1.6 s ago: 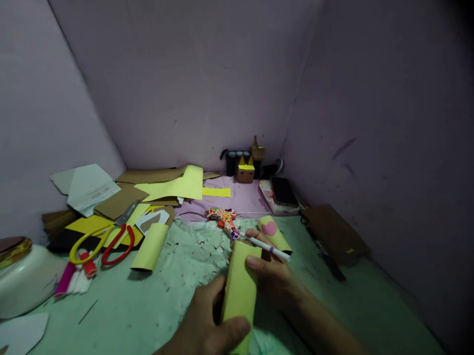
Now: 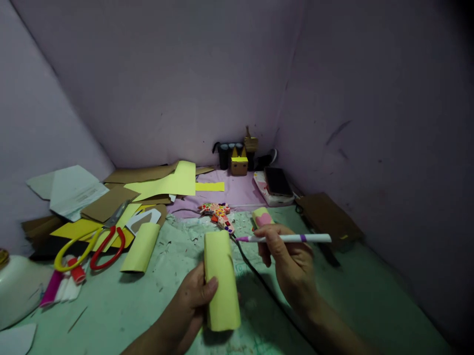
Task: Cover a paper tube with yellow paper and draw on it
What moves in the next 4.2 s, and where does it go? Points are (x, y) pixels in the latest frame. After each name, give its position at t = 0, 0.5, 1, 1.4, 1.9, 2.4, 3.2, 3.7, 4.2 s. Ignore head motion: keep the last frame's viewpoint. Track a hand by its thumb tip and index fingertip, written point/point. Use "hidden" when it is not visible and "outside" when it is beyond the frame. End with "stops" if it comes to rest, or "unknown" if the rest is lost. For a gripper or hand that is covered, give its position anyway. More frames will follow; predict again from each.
yellow paper-covered tube: (221, 281) (232, 294) (227, 288) (220, 278) stops
white marker with purple tip: (285, 239) (257, 241) (264, 236) (295, 237) (278, 239) (272, 240) (266, 244) (270, 236) (275, 239)
left hand: (223, 277)/(229, 262) (231, 297)/(236, 268) (236, 300)/(233, 266) (228, 290)/(228, 266) (237, 287)/(229, 262) stops
right hand: (267, 229)/(254, 234) (234, 246)/(239, 233) (247, 230)/(248, 224) (282, 220)/(260, 232) (251, 236)/(249, 245) (244, 237)/(244, 245) (238, 242)/(239, 247) (243, 236)/(245, 247) (248, 233)/(246, 238)

